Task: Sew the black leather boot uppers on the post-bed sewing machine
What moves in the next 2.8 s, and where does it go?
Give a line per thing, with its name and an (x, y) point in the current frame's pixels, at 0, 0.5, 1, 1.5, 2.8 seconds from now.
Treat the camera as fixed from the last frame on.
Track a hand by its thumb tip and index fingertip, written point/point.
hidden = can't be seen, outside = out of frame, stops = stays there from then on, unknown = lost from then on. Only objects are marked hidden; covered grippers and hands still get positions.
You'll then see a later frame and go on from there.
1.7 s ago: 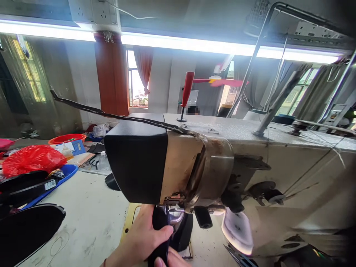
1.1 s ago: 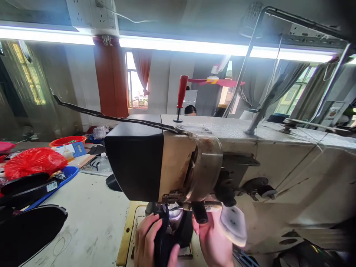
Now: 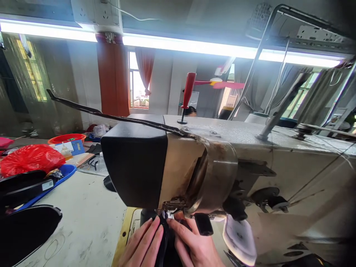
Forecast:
black leather boot upper: (166, 243) (166, 245) (166, 248) (156, 242) (157, 243)
left hand: (152, 250)/(164, 226) (150, 238)/(164, 224) (151, 244)/(162, 226) (145, 257)/(156, 242) (146, 264)/(158, 258)
right hand: (180, 236)/(164, 219) (179, 232)/(168, 216) (181, 235)/(168, 226) (161, 254)/(158, 260) (159, 257)/outside

